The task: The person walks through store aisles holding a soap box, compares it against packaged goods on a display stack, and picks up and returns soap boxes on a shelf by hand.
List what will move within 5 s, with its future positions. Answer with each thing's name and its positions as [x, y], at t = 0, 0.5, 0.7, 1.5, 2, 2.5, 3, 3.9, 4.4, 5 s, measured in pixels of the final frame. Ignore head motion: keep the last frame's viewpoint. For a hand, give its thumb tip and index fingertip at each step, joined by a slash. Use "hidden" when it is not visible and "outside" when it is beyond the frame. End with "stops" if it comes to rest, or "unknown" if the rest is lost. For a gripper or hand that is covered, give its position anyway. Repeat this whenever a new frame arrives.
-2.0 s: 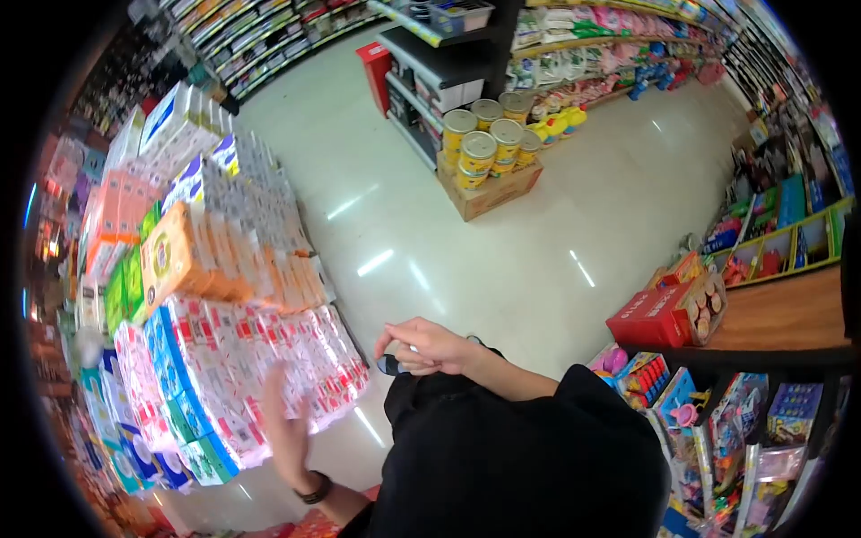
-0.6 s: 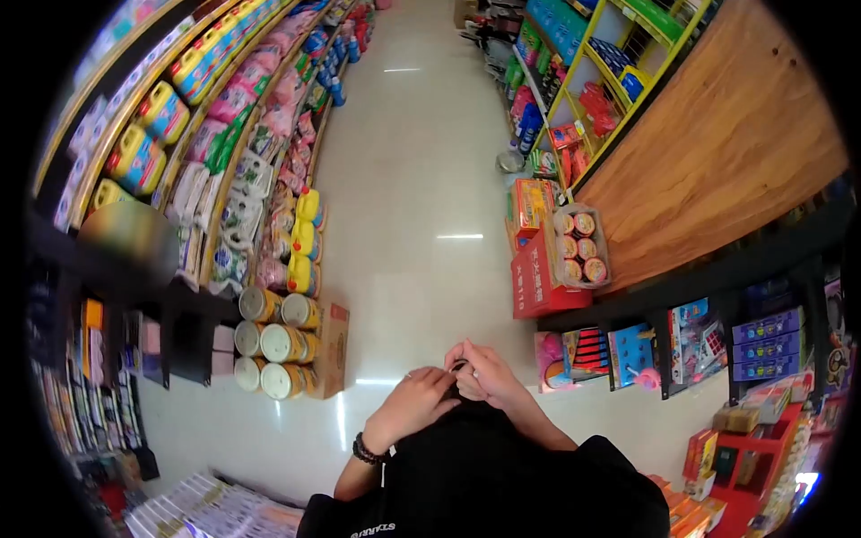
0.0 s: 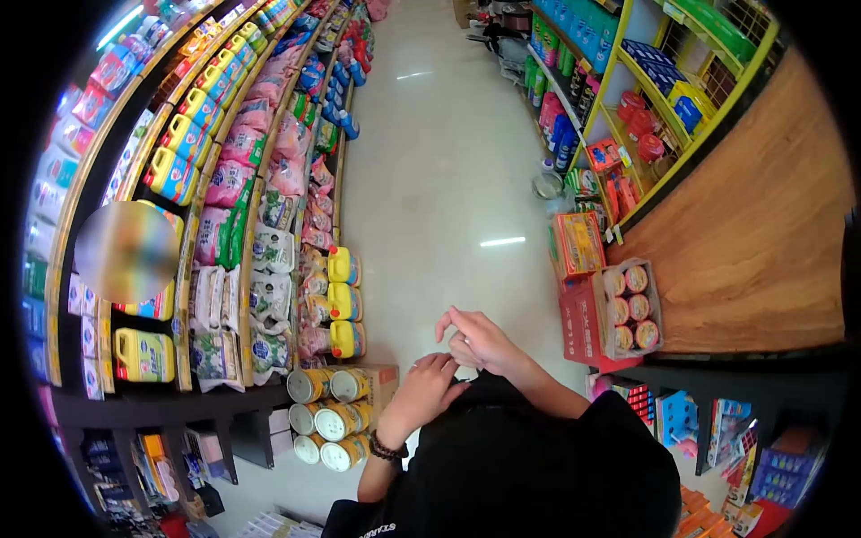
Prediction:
green and white soap box: hidden hidden hidden [143, 121] [143, 121] [143, 121] [145, 118] [142, 132] [148, 118] [166, 94]
left hand: [465, 385]/[456, 359] [441, 278]/[437, 262] [425, 218]/[422, 204] [368, 114]/[363, 112] [297, 52]/[294, 46] [187, 67]/[182, 62] [151, 113]/[141, 101] [149, 116]/[141, 118] [158, 100]/[148, 103] [162, 92]/[159, 92]
right hand: [453, 306]/[439, 338] [436, 225]/[428, 249] [420, 172]/[413, 191] [362, 83]/[361, 91] [337, 54]/[337, 57] [282, 67]/[282, 68] [216, 83]/[214, 90] [192, 106]/[197, 103] [168, 98]/[160, 103] [167, 108]/[162, 111]

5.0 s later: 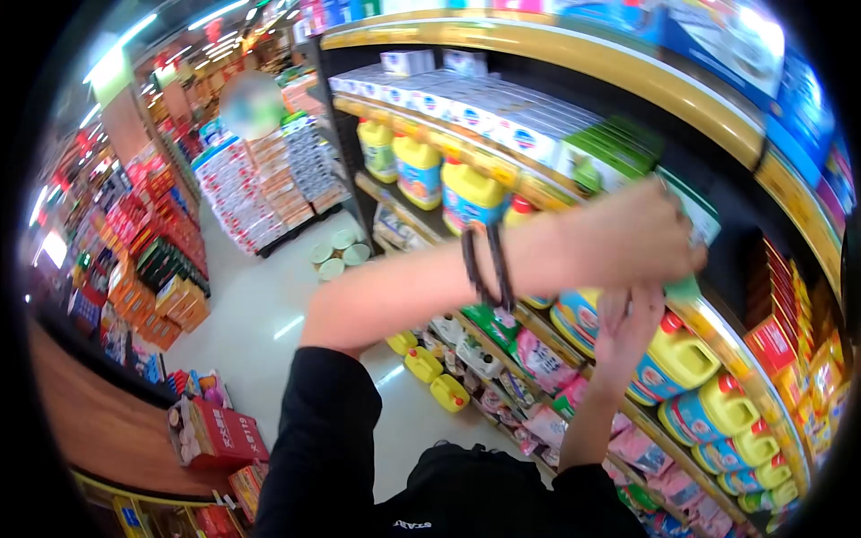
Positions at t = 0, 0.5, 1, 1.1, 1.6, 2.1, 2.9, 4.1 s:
green and white soap box: [677, 280] [408, 412] [314, 400] [306, 388] [275, 295] [239, 278] [219, 241] [218, 181]
left hand: [662, 263]/[669, 249] [391, 418]/[389, 392] [310, 401]/[291, 386] [303, 386]/[284, 371] [265, 291]/[255, 273] [231, 272]/[223, 271] [213, 243]/[207, 235] [211, 182]/[211, 174]
right hand: [639, 277]/[636, 259] [407, 410]/[400, 385] [315, 398]/[300, 381] [307, 385]/[293, 369] [279, 293]/[275, 286] [237, 275]/[237, 276] [221, 230]/[222, 234] [219, 174]/[220, 178]

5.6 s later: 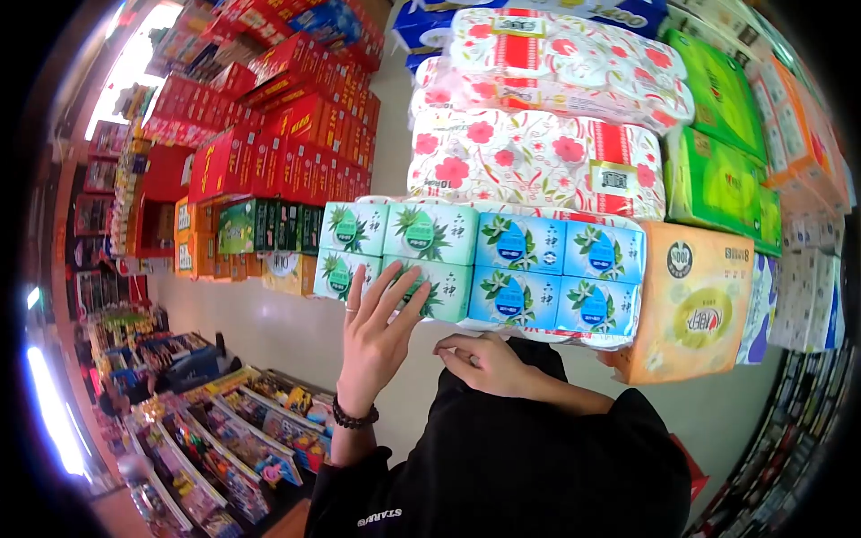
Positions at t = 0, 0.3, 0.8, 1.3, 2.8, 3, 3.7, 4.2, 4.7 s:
left hand: [409, 317]/[425, 288] [400, 345]/[407, 315] [424, 450]/[412, 438] [438, 519]/[426, 519] outside outside outside outside outside
right hand: [444, 358]/[437, 352] [431, 371]/[425, 372] [379, 440]/[382, 448] [356, 534]/[368, 537] outside outside outside outside outside

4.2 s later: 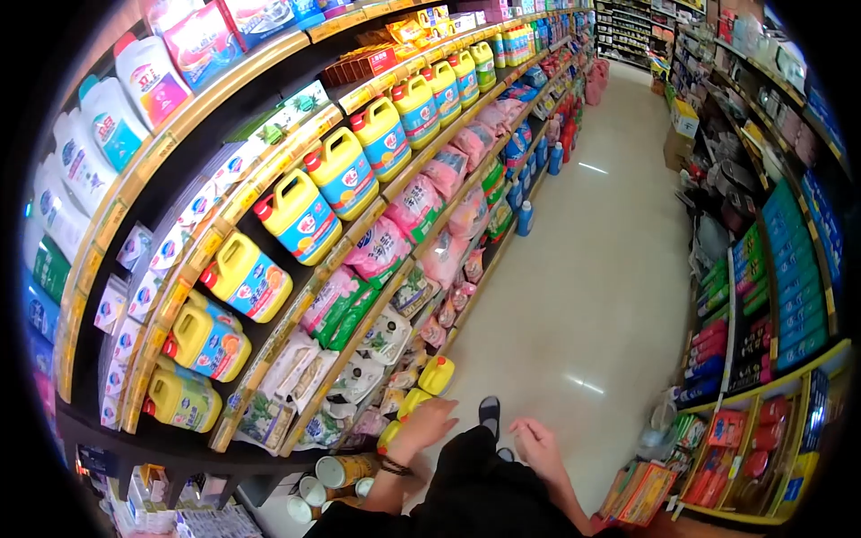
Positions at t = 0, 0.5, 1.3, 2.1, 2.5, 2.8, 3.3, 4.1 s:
green and white soap box: [307, 101] [307, 101] [305, 101] [348, 76] [464, 290] [485, 357] [474, 451] outside
left hand: [455, 422]/[455, 404] [359, 203]/[354, 191] [306, 109]/[295, 87] [330, 94]/[331, 73] [475, 286]/[447, 303] [506, 340]/[482, 377] [486, 436]/[469, 477] outside
right hand: [520, 426]/[508, 433] [473, 255]/[463, 264] [348, 124]/[330, 124] [339, 124]/[323, 125] [481, 282]/[467, 296] [502, 342]/[494, 347] [458, 447]/[469, 425] outside

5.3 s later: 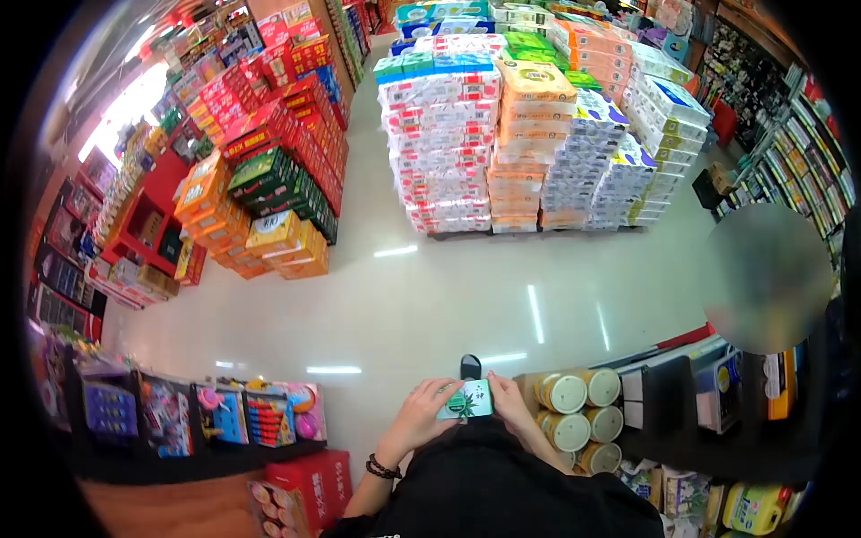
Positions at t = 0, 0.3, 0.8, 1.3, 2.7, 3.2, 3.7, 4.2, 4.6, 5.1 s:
green and white soap box: [465, 399] [480, 303] [461, 228] [436, 139] [449, 51] [448, 52] [448, 52] hidden hidden hidden
left hand: [458, 419]/[463, 383] [471, 314]/[477, 276] [455, 226]/[453, 196] [426, 136]/[427, 114] [446, 52]/[451, 42] [445, 47]/[448, 36] [426, 94]/[426, 89] [406, 164]/[399, 163] [401, 247]/[393, 256] [327, 355]/[314, 372]
right hand: [490, 371]/[480, 387] [503, 283]/[491, 298] [482, 216]/[471, 225] [454, 134]/[448, 142] [446, 69]/[440, 75] [445, 74]/[440, 78] [411, 103]/[410, 109] [375, 164]/[381, 170] [347, 250]/[360, 253] [302, 388]/[314, 387]

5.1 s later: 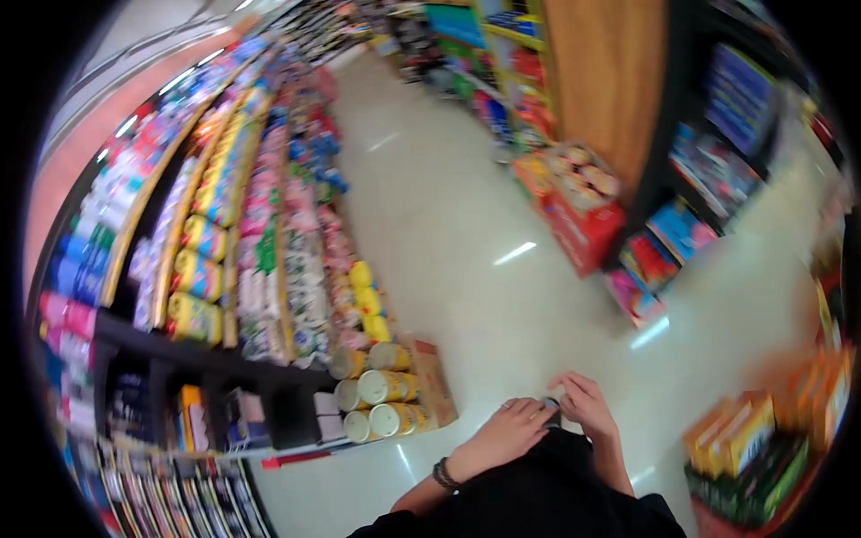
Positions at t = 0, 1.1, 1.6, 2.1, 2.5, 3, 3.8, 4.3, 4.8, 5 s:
green and white soap box: hidden [188, 169] [188, 169] [188, 169] [188, 169] [190, 168] [211, 160] [224, 158] [270, 155] [285, 161]
left hand: [544, 431]/[553, 407] [357, 209]/[354, 196] [351, 182]/[350, 176] [288, 175]/[285, 178] [240, 164]/[238, 160] [192, 153]/[188, 149] [202, 141]/[196, 142] [226, 144]/[215, 135] [272, 141]/[268, 132] [284, 142]/[282, 136]
right hand: [564, 380]/[551, 389] [342, 195]/[339, 204] [336, 153]/[332, 161] [285, 156]/[284, 162] [234, 151]/[229, 157] [204, 148]/[197, 156] [209, 150]/[200, 155] [226, 140]/[214, 148] [261, 137]/[259, 143] [274, 144]/[275, 153]

